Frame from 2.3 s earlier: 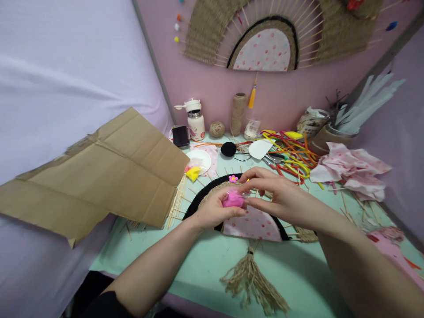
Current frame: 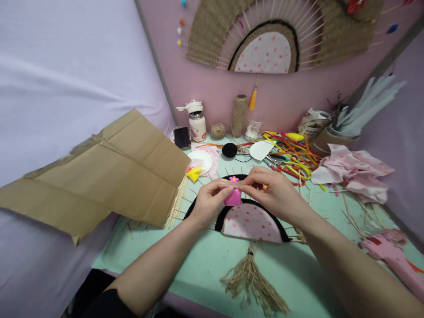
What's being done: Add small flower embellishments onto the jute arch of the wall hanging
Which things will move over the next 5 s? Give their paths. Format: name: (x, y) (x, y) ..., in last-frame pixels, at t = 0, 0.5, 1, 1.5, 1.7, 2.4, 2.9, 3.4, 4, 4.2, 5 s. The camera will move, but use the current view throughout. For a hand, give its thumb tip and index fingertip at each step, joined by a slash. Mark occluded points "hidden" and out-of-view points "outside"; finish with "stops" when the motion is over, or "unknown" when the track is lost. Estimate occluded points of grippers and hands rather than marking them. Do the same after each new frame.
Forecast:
bag of magenta clay: (233, 196) (234, 194) (235, 194) (236, 195) (235, 194) (236, 200) (262, 156) (269, 164) stops
small clear bag of coral pink clay: hidden hidden hidden hidden hidden hidden hidden hidden (239, 207) (233, 206) (236, 189)
left hand: (234, 187)/(237, 187) (232, 185)/(234, 187) (233, 187)/(233, 189) (234, 187)/(234, 188) (231, 185)/(233, 186) (229, 183)/(233, 189) (198, 157)/(196, 157) (195, 139)/(194, 143) (236, 189)/(238, 196) (234, 190)/(235, 198) (238, 192)/(236, 206)
right hand: (239, 184)/(241, 192) (239, 185)/(241, 188) (236, 185)/(234, 189) (238, 185)/(235, 191) (238, 184)/(237, 188) (240, 184)/(245, 192) (281, 153)/(277, 149) (276, 157)/(272, 158) (246, 194)/(248, 205) (244, 195)/(247, 205) (237, 200)/(246, 201)

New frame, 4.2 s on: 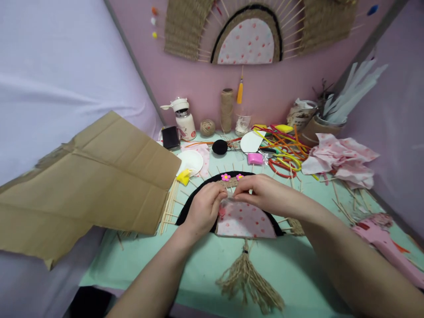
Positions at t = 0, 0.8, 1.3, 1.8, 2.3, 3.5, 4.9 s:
small clear bag of coral pink clay: (224, 207) (226, 190) (219, 185) (212, 185) (215, 177) (218, 179) (218, 188)
left hand: (224, 191)/(226, 198) (228, 192)/(228, 206) (219, 194)/(210, 207) (219, 195)/(214, 212) (206, 176)/(208, 168) (214, 181)/(207, 184) (219, 185)/(213, 185)
right hand: (234, 195)/(238, 204) (227, 201)/(237, 201) (229, 183)/(228, 190) (227, 190)/(211, 183) (224, 179)/(217, 173) (222, 182)/(216, 179) (219, 191)/(212, 188)

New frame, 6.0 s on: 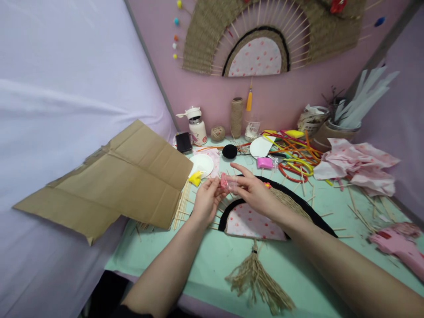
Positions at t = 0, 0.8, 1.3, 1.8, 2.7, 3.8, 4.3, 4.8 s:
small clear bag of coral pink clay: (227, 183) (225, 185) (226, 181) (212, 175) (220, 179) (225, 182) stops
scissors with red and yellow handles: (286, 163) (286, 163) (286, 163) (286, 163) (286, 163) (290, 162) (320, 147) (368, 130)
left hand: (222, 177)/(221, 180) (223, 178)/(219, 184) (220, 177)/(217, 181) (216, 175)/(210, 174) (223, 179)/(219, 175) (227, 183)/(224, 180) stops
right hand: (229, 187)/(219, 179) (227, 189)/(221, 187) (229, 185)/(221, 180) (235, 177)/(229, 177) unknown

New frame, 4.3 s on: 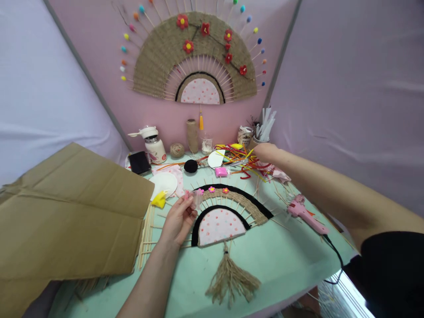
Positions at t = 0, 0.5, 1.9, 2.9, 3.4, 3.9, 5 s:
small clear bag of coral pink clay: (191, 198) (193, 199) (175, 195) (180, 197) (181, 200) (184, 202) (185, 204)
scissors with red and yellow handles: (252, 157) (270, 146) (218, 231) (219, 224) (223, 224) (224, 224) (258, 174)
left hand: (194, 197)/(191, 196) (196, 198)/(193, 197) (180, 194)/(177, 189) (189, 200)/(186, 191) (192, 203)/(188, 196) (194, 206)/(191, 200) (193, 211)/(191, 200)
right hand: (251, 159)/(251, 154) (256, 153)/(256, 155) (234, 222)/(220, 251) (225, 217)/(225, 241) (231, 212)/(224, 246) (226, 214)/(224, 247) (251, 180)/(260, 191)

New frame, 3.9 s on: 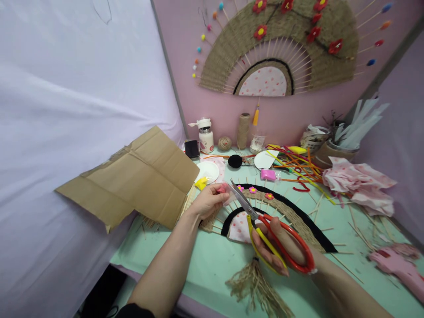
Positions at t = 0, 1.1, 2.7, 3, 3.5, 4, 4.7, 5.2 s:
small clear bag of coral pink clay: (223, 189) (223, 191) (229, 188) (231, 188) (233, 184) (240, 197) (236, 196) (236, 196)
scissors with red and yellow handles: (262, 223) (326, 185) (321, 180) (316, 181) stops
left hand: (233, 196)/(230, 190) (231, 200)/(230, 190) (234, 192)/(231, 186) (236, 192)/(233, 186) (233, 188)/(227, 193) (238, 192)/(234, 200) (232, 195)/(230, 201) (232, 190)/(229, 202)
right hand: (266, 216)/(255, 247) (311, 190)/(322, 207) (307, 177)/(312, 173) (246, 187)/(252, 195) (235, 190)/(247, 193) (234, 193)/(247, 195) (234, 193)/(240, 196) (239, 189)/(245, 195)

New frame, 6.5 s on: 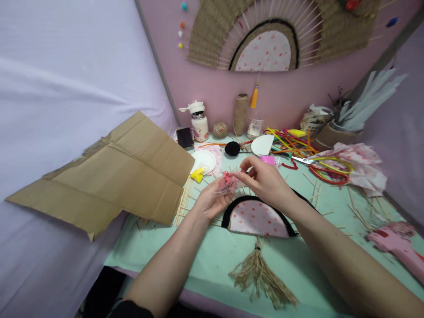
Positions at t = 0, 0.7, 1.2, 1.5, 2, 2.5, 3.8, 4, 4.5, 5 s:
small clear bag of coral pink clay: (227, 182) (221, 174) (228, 178) (227, 178) (215, 172) (216, 172) (227, 181) stops
left hand: (227, 176)/(228, 175) (215, 173)/(215, 171) (220, 175)/(221, 173) (219, 178)/(221, 173) (209, 172)/(211, 164) (209, 173)/(210, 164) (224, 175)/(222, 175) stops
right hand: (236, 173)/(244, 172) (232, 178)/(232, 179) (239, 171)/(235, 173) (242, 167)/(239, 171) (245, 197)/(243, 203) (246, 189)/(246, 194) (233, 180)/(232, 182) (231, 180)/(231, 182) (234, 178)/(233, 183) (237, 176)/(233, 179)

